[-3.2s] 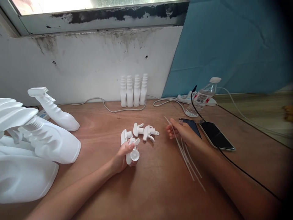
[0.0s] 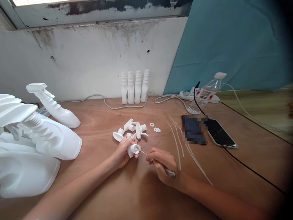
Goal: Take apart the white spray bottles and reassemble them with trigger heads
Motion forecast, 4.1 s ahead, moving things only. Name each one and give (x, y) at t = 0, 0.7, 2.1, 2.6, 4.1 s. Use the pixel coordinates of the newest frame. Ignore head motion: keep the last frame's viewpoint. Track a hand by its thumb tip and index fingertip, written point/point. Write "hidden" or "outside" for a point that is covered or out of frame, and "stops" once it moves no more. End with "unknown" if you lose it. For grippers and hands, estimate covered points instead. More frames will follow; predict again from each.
small clear-handled screwdriver: (160, 166) (159, 173) (159, 176) (159, 169) (154, 152)
white trigger spray head: (133, 149) (133, 149) (135, 150) (132, 150) (137, 155)
left hand: (137, 144)/(134, 141) (137, 146)/(135, 142) (139, 145)/(134, 141) (136, 145)/(135, 144) (144, 150)/(141, 148)
right hand: (155, 158)/(149, 164) (153, 169)/(147, 170) (151, 169)/(149, 172) (155, 167)/(147, 168) (152, 146)/(151, 152)

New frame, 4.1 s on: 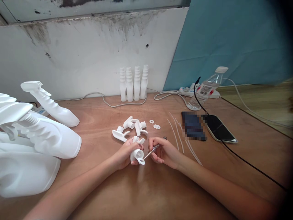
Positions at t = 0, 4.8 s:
white trigger spray head: (137, 153) (118, 118)
small white washer: (142, 161) (151, 117)
left hand: (144, 147)/(141, 146) (113, 93)/(107, 88)
right hand: (152, 143)/(151, 149) (189, 112)/(186, 115)

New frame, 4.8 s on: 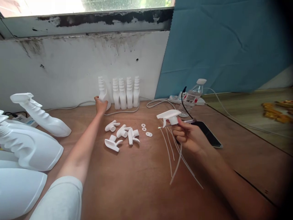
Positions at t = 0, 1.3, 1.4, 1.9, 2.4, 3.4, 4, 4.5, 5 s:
small clear-handled screwdriver: hidden (175, 126) (175, 122) (141, 149) (141, 150) (144, 163) (145, 162) (144, 172) (142, 170)
white trigger spray head: (168, 117) (130, 152) (129, 154) (123, 159) (124, 159) (125, 159) (122, 155) stops
translucent dip tube: (179, 159) (181, 166) stops
left hand: (106, 102)/(100, 97) (129, 145)/(131, 145) (127, 143)/(131, 146) (125, 143)/(126, 149) stops
right hand: (175, 120)/(173, 123) (166, 123)/(162, 125) (168, 120)/(166, 116) (132, 152)/(135, 154) (129, 150)/(143, 154) (135, 155)/(146, 161) (134, 153)/(142, 163) (132, 161)/(139, 169) (131, 162)/(138, 169)

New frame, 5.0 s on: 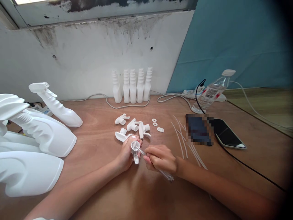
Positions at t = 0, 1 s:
small clear-handled screwdriver: (157, 166) (177, 135)
white trigger spray head: (136, 149) (113, 123)
left hand: (137, 137)/(137, 142) (117, 119)/(115, 120)
right hand: (146, 157)/(153, 164) (168, 126)/(179, 136)

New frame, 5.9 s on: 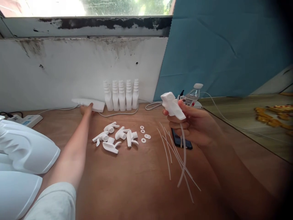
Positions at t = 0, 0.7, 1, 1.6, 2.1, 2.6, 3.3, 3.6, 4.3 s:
small clear-handled screwdriver: (187, 103) hidden hidden (165, 119) (158, 137) (167, 141) (158, 172) (157, 173) (150, 172)
white trigger spray head: (172, 105) (160, 107) (153, 114) (146, 124) (133, 154) (120, 163) (129, 171) (126, 165) (122, 164)
translucent dip tube: (185, 154) (177, 162) (171, 170) (172, 182) (181, 182) (178, 183) stops
right hand: (179, 101)/(169, 113) (174, 104)/(179, 118) (163, 112)/(156, 124) (155, 121)/(150, 138) (149, 137)/(150, 148) (167, 133)/(158, 140) (149, 169)/(150, 178) (147, 169)/(145, 175) (142, 168)/(140, 177)

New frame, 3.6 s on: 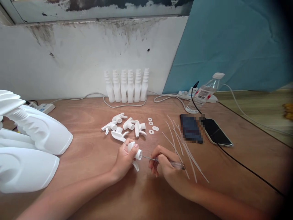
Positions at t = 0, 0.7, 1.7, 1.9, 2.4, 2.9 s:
small clear-handled screwdriver: (167, 163) (160, 161) (167, 145) (169, 152) (162, 146) (162, 148)
white trigger spray head: (135, 153) (133, 152) (129, 140) (126, 137) (114, 121) (105, 119)
small white washer: hidden hidden (155, 146) (154, 147) (151, 138) (150, 137)
left hand: (138, 144)/(135, 148) (133, 138)/(131, 147) (130, 137)/(128, 136) (128, 138)/(125, 132) (114, 124)/(113, 116) (105, 123)/(106, 117)
right hand: (157, 158)/(154, 163) (152, 156)/(150, 164) (161, 140)/(153, 136) (160, 145)/(153, 145) (155, 143)/(150, 140) (154, 143)/(150, 142)

